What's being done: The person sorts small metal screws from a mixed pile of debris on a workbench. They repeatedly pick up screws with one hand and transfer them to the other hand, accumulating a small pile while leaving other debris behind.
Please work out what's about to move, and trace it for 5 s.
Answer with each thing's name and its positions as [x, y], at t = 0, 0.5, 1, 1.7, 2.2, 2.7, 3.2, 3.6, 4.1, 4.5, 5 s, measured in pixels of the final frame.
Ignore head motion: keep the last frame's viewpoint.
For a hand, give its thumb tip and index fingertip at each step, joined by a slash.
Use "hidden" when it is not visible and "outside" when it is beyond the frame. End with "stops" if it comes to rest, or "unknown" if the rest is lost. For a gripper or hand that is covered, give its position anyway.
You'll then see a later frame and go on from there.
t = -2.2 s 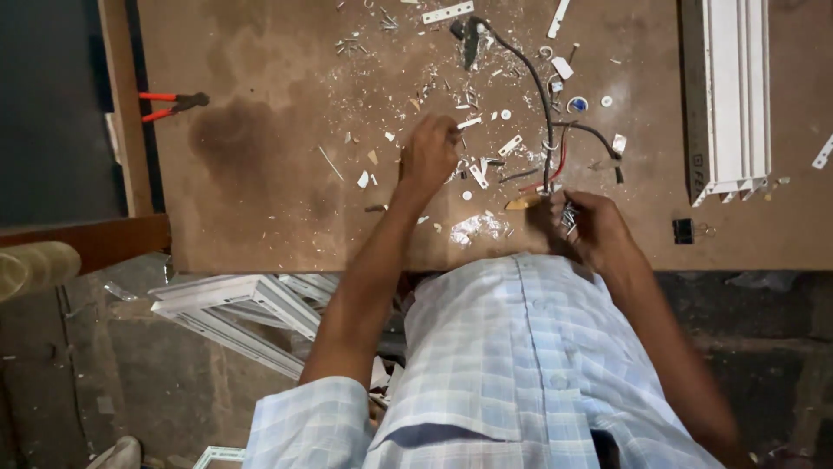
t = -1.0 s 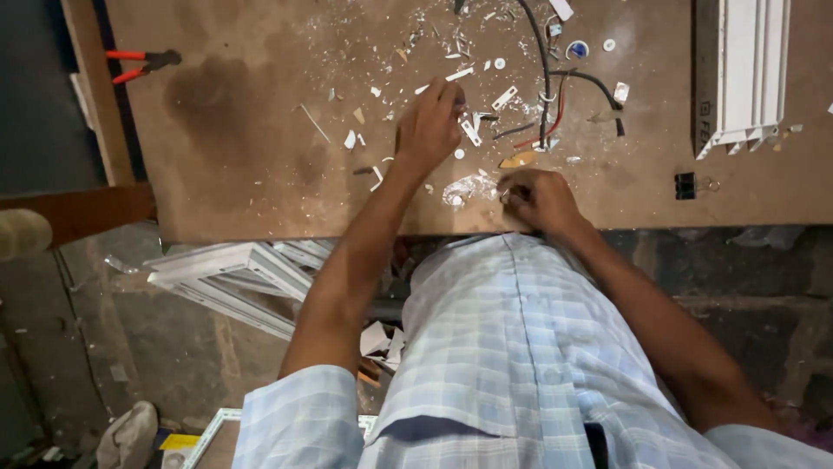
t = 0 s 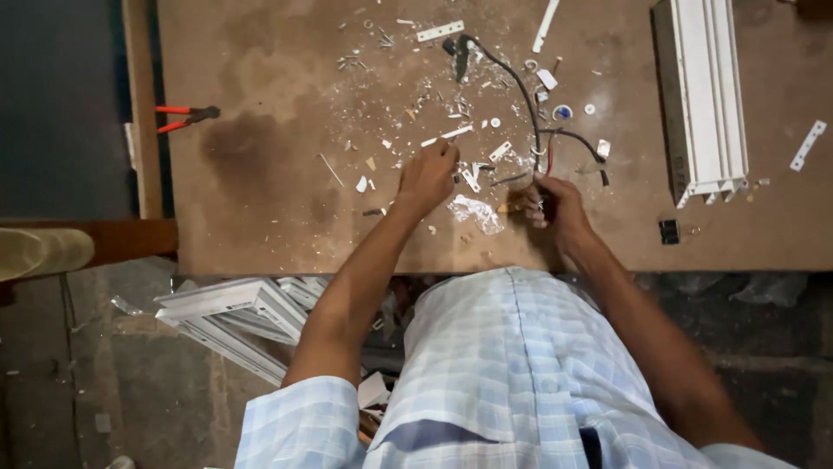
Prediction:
bunch of small metal screws: [539, 202] [497, 164] [491, 179] [496, 173] [520, 166] [549, 159] [538, 162] [530, 164] [521, 167] [553, 187] [591, 211]
left hand: [445, 167]/[451, 161] [448, 185]/[453, 172] [456, 196]/[459, 192] [452, 185]/[453, 179] [443, 169]/[449, 163] [448, 167]/[451, 162] [450, 168]/[447, 161] [453, 182]/[447, 176] [503, 178]/[510, 154] [520, 174]/[521, 144] [457, 98]/[443, 75]
right hand: [538, 172]/[536, 194] [498, 167]/[490, 155] [497, 176]/[490, 173] [496, 160]/[495, 149] [490, 173]/[486, 160] [556, 137]/[544, 152] [484, 171]/[472, 159] [481, 172]/[473, 166] [515, 135]/[512, 139] [521, 146]/[506, 149] [589, 195]/[582, 198]

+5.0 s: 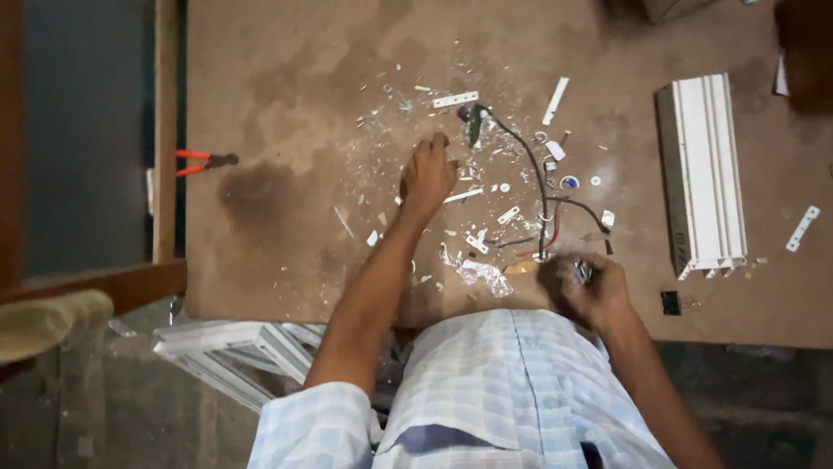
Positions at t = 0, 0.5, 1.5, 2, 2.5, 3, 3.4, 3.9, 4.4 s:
bunch of small metal screws: [582, 272] [570, 315] [577, 299] [576, 298] [574, 295] [575, 295] [570, 288] [559, 271] [576, 293]
left hand: [457, 163]/[445, 142] [451, 164]/[449, 159] [456, 176]/[460, 170] [457, 174]/[457, 172] [459, 187]/[454, 177] [454, 187]/[455, 182] [459, 196]/[455, 187] [562, 284]/[566, 265] [493, 215]/[497, 208]
right hand: [579, 256]/[573, 259] [566, 292]/[559, 310] [579, 281]/[565, 284] [579, 280]/[563, 282] [578, 276]/[561, 280] [577, 275]/[561, 279] [574, 271]/[559, 273] [561, 253]/[545, 252] [583, 273]/[564, 274]

